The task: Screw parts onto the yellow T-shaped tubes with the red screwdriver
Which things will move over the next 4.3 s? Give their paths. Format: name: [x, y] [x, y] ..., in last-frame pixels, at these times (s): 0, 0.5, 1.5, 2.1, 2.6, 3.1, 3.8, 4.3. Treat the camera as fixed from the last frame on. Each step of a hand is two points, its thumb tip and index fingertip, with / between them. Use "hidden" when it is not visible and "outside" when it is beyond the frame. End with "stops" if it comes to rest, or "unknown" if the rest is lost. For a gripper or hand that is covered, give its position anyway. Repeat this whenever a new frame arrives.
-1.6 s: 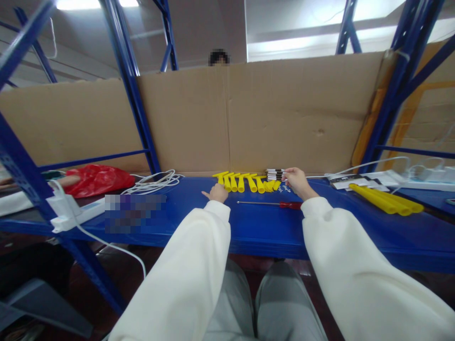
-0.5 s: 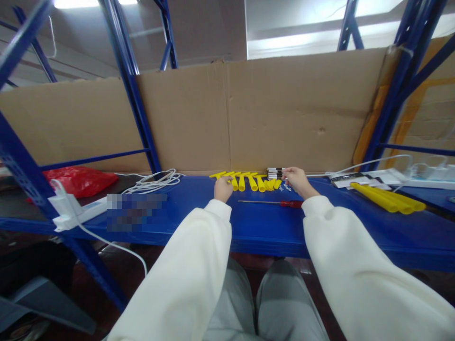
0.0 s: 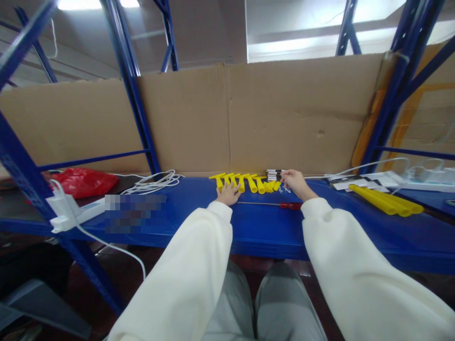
yellow T-shaped tube: [373, 199] [373, 199] [373, 199] [377, 198] [365, 192] [270, 170] [264, 182] [262, 184]
black and white card sleeve: [345, 184] [345, 184] [345, 184] [345, 184] [338, 179] [255, 162] [251, 176] [254, 175]
left hand: [240, 191]/[242, 184] [239, 191]/[245, 185] [241, 191]/[245, 185] [239, 183]/[243, 178] [239, 183]/[243, 176] [239, 175]/[235, 168] [251, 183]/[254, 175] [260, 184]/[263, 176]
right hand: [279, 177]/[281, 176] [281, 177]/[280, 175] [286, 177]/[282, 175] [352, 188]/[362, 187] [343, 188]/[342, 184] [270, 172]/[268, 160] [263, 184]/[262, 170] [259, 185]/[259, 171]

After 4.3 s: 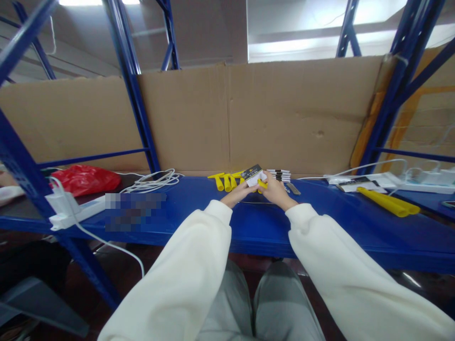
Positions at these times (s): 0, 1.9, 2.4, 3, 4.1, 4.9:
yellow T-shaped tube: [262, 184] hidden [227, 185] [229, 185] [233, 189] [238, 191]
black and white card sleeve: [253, 175] [249, 178] [264, 173] [278, 171] [282, 165] [276, 170]
right hand: [258, 185]/[259, 171] [257, 170]/[261, 176] [273, 168]/[276, 172] [287, 163]/[289, 169] [292, 165]/[294, 164] [279, 169]/[281, 166]

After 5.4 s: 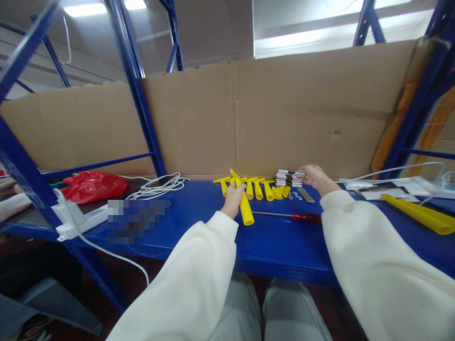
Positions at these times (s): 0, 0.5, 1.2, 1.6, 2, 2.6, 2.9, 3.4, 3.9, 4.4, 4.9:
red-handled screwdriver: [294, 216] [294, 216] [296, 219] [296, 214] [299, 194] stops
left hand: [246, 186]/[245, 184] [242, 186]/[241, 183] [240, 186]/[240, 184] [243, 190]/[243, 187] [247, 192]/[248, 191] [249, 195]/[249, 196] stops
right hand: [296, 170]/[299, 166] [298, 199]/[301, 202] [294, 217]/[293, 212] [291, 214]/[293, 212] [297, 197]/[295, 194] [298, 197]/[296, 195] [298, 197]/[296, 194] [299, 195]/[296, 192] [299, 195]/[295, 193] [300, 194]/[297, 192] [302, 194]/[300, 192]

